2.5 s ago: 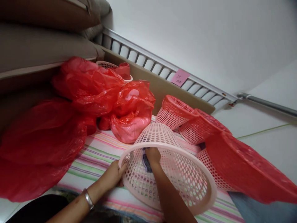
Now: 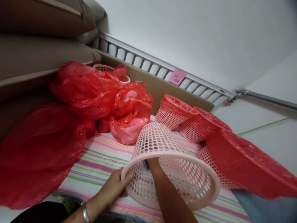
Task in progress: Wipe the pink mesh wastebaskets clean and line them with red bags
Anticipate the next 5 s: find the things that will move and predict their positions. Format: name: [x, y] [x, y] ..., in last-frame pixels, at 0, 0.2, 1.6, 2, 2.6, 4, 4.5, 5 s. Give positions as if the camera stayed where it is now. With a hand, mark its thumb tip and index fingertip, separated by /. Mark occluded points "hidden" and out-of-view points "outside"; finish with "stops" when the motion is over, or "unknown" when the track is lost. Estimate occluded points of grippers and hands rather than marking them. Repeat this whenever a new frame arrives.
pink mesh wastebasket: [166, 165] [164, 166] [166, 168] [163, 170] [168, 165] [166, 165] [161, 170] [166, 168]
gray-purple cleaning cloth: [147, 164] [146, 168] [147, 170] [132, 197] [145, 159] hidden [133, 193] [146, 161]
left hand: [134, 173]/[134, 178] [130, 167]/[131, 176] [132, 172]/[133, 176] [131, 174]/[133, 173] [131, 172]/[132, 175] [135, 172]/[135, 177] [129, 167]/[130, 176] [133, 175]/[135, 175]
right hand: [147, 143]/[146, 141] [146, 151]/[147, 148] [146, 152]/[146, 149] [135, 209]/[134, 189] [143, 142]/[146, 141] unknown

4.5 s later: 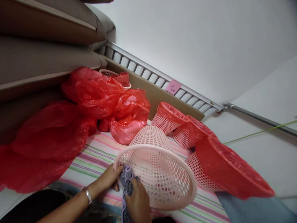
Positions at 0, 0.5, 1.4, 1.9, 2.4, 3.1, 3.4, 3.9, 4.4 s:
pink mesh wastebasket: [154, 167] [158, 166] [163, 177] [164, 171] [158, 171] [158, 170] [158, 165] stops
gray-purple cleaning cloth: [127, 188] [140, 161] [133, 195] [136, 187] [138, 179] [141, 166] [141, 163] [129, 192] hidden
left hand: [126, 163]/[126, 172] [129, 170]/[130, 171] [133, 182]/[133, 188] [134, 180]/[134, 190] [128, 170]/[129, 175] [128, 171]/[130, 170] [130, 171]/[130, 177] [133, 174]/[132, 174] [133, 171]/[133, 172]
right hand: [132, 192]/[132, 176] [141, 147]/[140, 146] [135, 200]/[135, 184] unknown

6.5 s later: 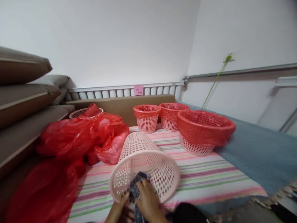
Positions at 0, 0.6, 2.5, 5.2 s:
gray-purple cleaning cloth: [137, 191] [145, 183] [143, 165] hidden
right hand: [141, 200]/[136, 186] [145, 181]/[144, 172] [141, 152]/[139, 148] unknown

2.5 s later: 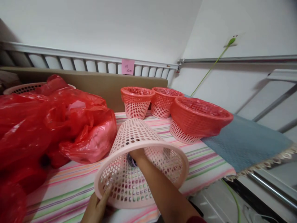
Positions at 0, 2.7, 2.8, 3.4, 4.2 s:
pink mesh wastebasket: [140, 164] [143, 166] [141, 165] [145, 166] [143, 165]
gray-purple cleaning cloth: [132, 160] hidden [133, 166] [130, 198] [132, 168]
left hand: [115, 183]/[115, 179] [116, 190]/[117, 190] [114, 190]/[116, 191] [123, 197]/[130, 200] [123, 192]/[128, 197]

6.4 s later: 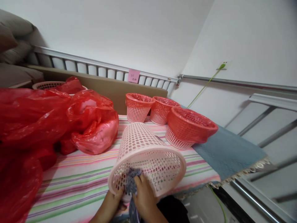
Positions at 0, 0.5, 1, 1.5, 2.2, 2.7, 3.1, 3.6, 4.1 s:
pink mesh wastebasket: [144, 161] [144, 160] [143, 160] [144, 160] [136, 160] [136, 161] [138, 160] [136, 158] [136, 160]
gray-purple cleaning cloth: [132, 189] [132, 162] [129, 192] [130, 172] [129, 165] [123, 194] [127, 163] [124, 180] [122, 190]
left hand: [126, 183]/[123, 176] [126, 180]/[121, 176] [127, 181]/[124, 174] [126, 181]/[123, 177] [114, 174]/[113, 173] [115, 175]/[115, 175] [114, 176]/[116, 185] [116, 177]/[119, 180] [116, 177]/[118, 178]
right hand: [138, 195]/[133, 179] [127, 144]/[128, 141] [134, 202]/[128, 186] [130, 157]/[130, 148] [127, 157]/[126, 150] [126, 199]/[122, 183] [126, 148]/[125, 142] [125, 175]/[122, 165] [125, 190]/[121, 176]

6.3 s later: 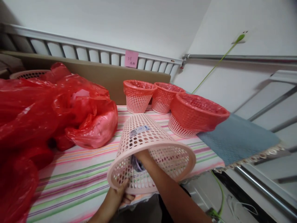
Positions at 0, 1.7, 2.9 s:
pink mesh wastebasket: [148, 154] [143, 153] [142, 149]
gray-purple cleaning cloth: [137, 163] [133, 167] [130, 150]
left hand: [130, 176]/[130, 177] [123, 173]/[121, 169] [120, 170]/[121, 171]
right hand: [133, 151]/[132, 143] [133, 159]/[130, 152] [126, 136]/[125, 133]

